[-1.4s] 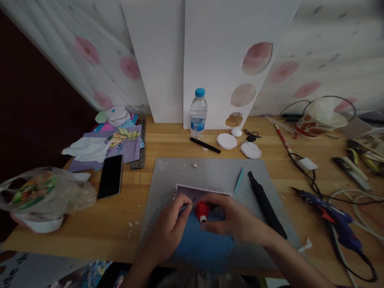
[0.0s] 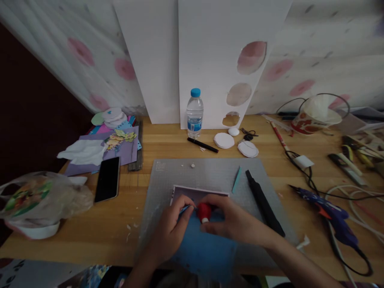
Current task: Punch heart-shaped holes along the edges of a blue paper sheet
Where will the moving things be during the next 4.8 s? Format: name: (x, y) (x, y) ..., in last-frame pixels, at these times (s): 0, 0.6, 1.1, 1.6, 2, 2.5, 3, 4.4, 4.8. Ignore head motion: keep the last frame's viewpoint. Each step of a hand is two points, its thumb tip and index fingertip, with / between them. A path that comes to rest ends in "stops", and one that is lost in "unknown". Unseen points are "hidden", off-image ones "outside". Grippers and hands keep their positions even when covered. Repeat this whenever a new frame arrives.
blue paper sheet with heart holes: (205, 246) (201, 239) (203, 247) (203, 247) (195, 249) (196, 241) (200, 240) (198, 248) (190, 243)
red craft hole punch: (204, 211) (204, 208) (202, 211) (203, 207) (207, 206) (205, 213) (206, 210) (203, 213) (212, 202)
left hand: (191, 205)/(195, 210) (206, 234)/(199, 207) (210, 235)/(199, 217) (203, 230)/(202, 210) (186, 222)/(190, 218) (188, 217)/(196, 214) (189, 213)/(196, 211) (210, 243)/(202, 215) (188, 223)/(184, 225)
right hand: (201, 227)/(203, 218) (201, 219)/(203, 213) (201, 221)/(202, 220) (201, 221)/(203, 214) (204, 220)/(199, 204) (203, 230)/(198, 213) (204, 223)/(206, 215) (203, 226)/(205, 221) (210, 214)/(206, 204)

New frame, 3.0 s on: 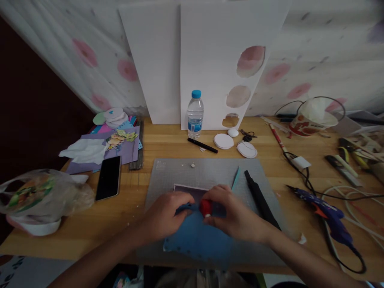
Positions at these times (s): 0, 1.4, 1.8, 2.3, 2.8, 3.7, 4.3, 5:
blue paper sheet with heart holes: (199, 237) (198, 243) (190, 239) (194, 239) (194, 243) (193, 252) (193, 260) (180, 244)
red craft hole punch: (206, 208) (202, 211) (211, 200) (206, 210) (204, 212) (205, 206) (222, 204) (241, 213)
pale box of paper scraps: (197, 197) (197, 197) (197, 197) (197, 197) (197, 197) (197, 197) (197, 197) (205, 184)
black marker pen: hidden hidden hidden hidden hidden hidden (203, 225) (199, 193)
left hand: (189, 211)/(196, 209) (209, 239)/(202, 213) (188, 220)/(184, 222) (191, 221)/(192, 224) (197, 225)/(193, 215) unknown
right hand: (203, 220)/(206, 213) (202, 223)/(205, 219) (209, 212)/(206, 202) (205, 225)/(202, 214) (204, 221)/(206, 218) (204, 217)/(202, 208) (222, 214)/(217, 196) (235, 222)/(232, 202)

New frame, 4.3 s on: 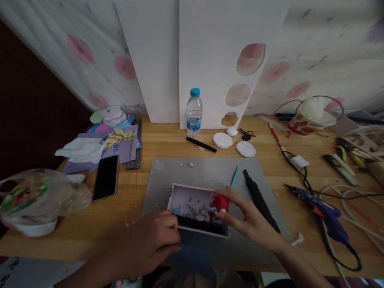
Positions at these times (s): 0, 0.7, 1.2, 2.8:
blue paper sheet with heart holes: (191, 260) (178, 244) (178, 207) (173, 142)
red craft hole punch: (221, 203) (240, 213) (220, 190) hidden
pale box of paper scraps: (199, 210) (203, 183) (192, 180) (190, 178)
black marker pen: (201, 225) (197, 193) (202, 194) (190, 189)
purple paper sheet: (115, 151) (115, 151) (115, 151) (114, 141)
left hand: (177, 246)/(170, 254) (158, 233)/(173, 231) (163, 199)/(164, 202) (119, 132)/(112, 136)
right hand: (220, 214)/(215, 195) (233, 223)/(231, 202) (217, 197)/(215, 187) (231, 203)/(231, 194)

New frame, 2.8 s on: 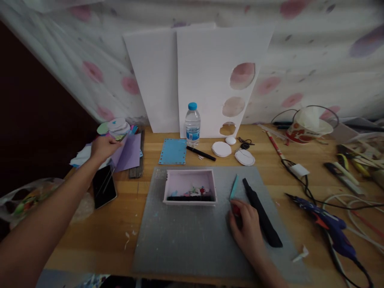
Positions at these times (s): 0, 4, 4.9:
black marker pen: (190, 198) (198, 193) (223, 164)
purple paper sheet: (119, 151) hidden (137, 231)
right hand: (231, 213)/(230, 203) (207, 196)/(207, 192) (229, 203)/(223, 197)

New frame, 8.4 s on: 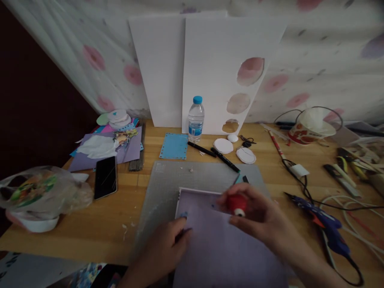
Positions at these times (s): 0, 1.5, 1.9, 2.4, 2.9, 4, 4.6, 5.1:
red craft hole punch: (238, 204) (201, 214) (201, 214) (201, 216) (200, 215) (201, 219) (210, 205) (274, 263)
purple paper sheet: (225, 244) (227, 262) (227, 263) (228, 265) (230, 266) (229, 265) (231, 261) (239, 270)
left hand: (191, 231)/(182, 243) (191, 227)/(197, 229) (192, 229)/(197, 232) (192, 230)/(197, 234) (211, 242)/(200, 213) (213, 240)/(196, 224) (203, 216)/(201, 226) (214, 284)/(206, 269)
right hand: (231, 215)/(228, 195) (203, 233)/(194, 212) (201, 233)/(198, 216) (200, 233)/(200, 223) (196, 228)/(199, 221) (199, 226)/(204, 223) (205, 216)/(207, 208) (259, 280)/(248, 231)

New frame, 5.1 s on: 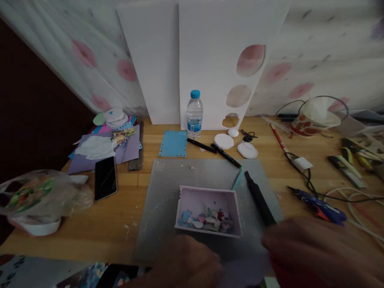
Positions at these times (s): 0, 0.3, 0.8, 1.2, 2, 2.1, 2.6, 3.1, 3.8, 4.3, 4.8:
red craft hole punch: (281, 266) (259, 239) (235, 210) (225, 210) (212, 214) (211, 216) (205, 211) (205, 215) (211, 199) (211, 196) (209, 207)
purple paper sheet: (243, 270) (236, 262) (228, 251) (233, 250) (238, 263) (241, 263) (237, 260) (239, 263) (236, 253) (234, 252) (232, 254)
left hand: (217, 286)/(209, 270) outside/(237, 280) (187, 219)/(187, 231) (196, 212)/(194, 226) (203, 224)/(204, 235) (202, 224)/(204, 235) (212, 241)/(204, 218) (215, 235)/(203, 222) (206, 222)/(200, 224) (197, 223)/(192, 228) (196, 223)/(194, 227)

